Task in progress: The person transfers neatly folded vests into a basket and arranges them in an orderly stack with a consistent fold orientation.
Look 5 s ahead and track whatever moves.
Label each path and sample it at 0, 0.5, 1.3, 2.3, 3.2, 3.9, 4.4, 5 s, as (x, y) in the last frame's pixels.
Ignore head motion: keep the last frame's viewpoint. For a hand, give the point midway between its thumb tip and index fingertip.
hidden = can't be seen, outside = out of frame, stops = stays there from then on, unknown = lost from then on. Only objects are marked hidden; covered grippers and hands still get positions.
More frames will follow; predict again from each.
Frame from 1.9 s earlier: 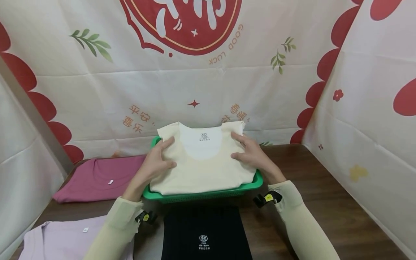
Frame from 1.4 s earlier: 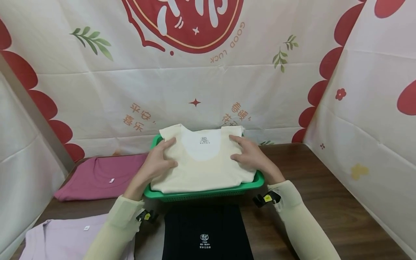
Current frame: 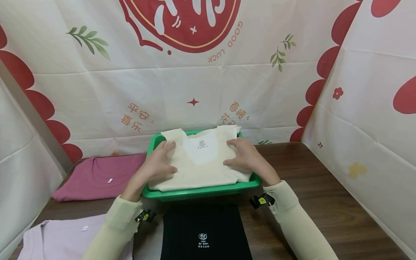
left hand: (182, 155) (181, 159) (182, 161) (182, 165) (182, 160) (186, 171) (183, 177) (185, 179)
right hand: (232, 151) (233, 154) (233, 156) (231, 157) (228, 159) (224, 166) stops

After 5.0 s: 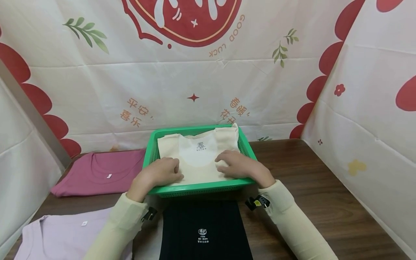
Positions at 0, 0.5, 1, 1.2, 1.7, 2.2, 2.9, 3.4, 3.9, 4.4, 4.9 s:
left hand: (185, 176) (191, 161) (196, 167) (195, 183) (194, 228) (179, 215) (183, 211) (196, 233) stops
right hand: (222, 165) (220, 162) (229, 174) (238, 182) (246, 210) (243, 211) (239, 215) (232, 232) (236, 221) (232, 236) (235, 234)

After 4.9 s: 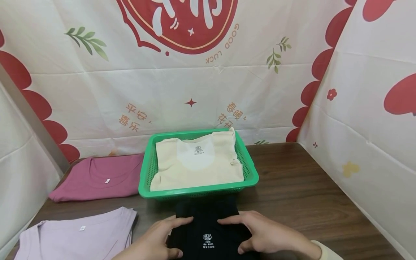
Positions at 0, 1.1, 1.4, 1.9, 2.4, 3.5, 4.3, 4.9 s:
black folded vest: (208, 239) (212, 227) (210, 216) (207, 196) (207, 174) (200, 158) (198, 161) (198, 162)
left hand: (195, 236) (191, 220) (187, 209) (181, 188) (182, 166) (182, 151) (182, 156) (183, 157)
right hand: (232, 236) (244, 214) (243, 202) (239, 180) (238, 157) (229, 145) (225, 151) (225, 152)

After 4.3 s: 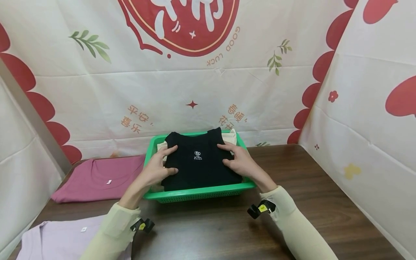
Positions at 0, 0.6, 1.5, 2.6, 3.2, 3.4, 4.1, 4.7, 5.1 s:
right hand: (226, 152) (227, 153) (229, 156) (227, 160) (227, 158) (226, 159) (225, 162) stops

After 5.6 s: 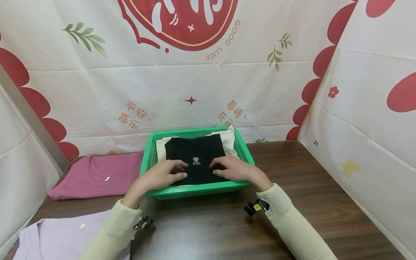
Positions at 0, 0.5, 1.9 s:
left hand: (194, 171) (193, 166) (151, 186)
right hand: (218, 170) (218, 162) (172, 221)

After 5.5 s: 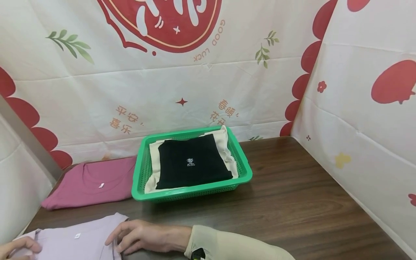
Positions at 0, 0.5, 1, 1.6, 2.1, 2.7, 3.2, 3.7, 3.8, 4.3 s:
lavender folded vest: (73, 244) (76, 246) (81, 241) (78, 236) (83, 222) (112, 199) (151, 176) (173, 162) (176, 161) (185, 155)
right hand: (120, 246) (117, 250) (122, 242) (123, 229) (132, 207) (161, 180) (196, 161) (215, 146) (218, 143) (223, 138)

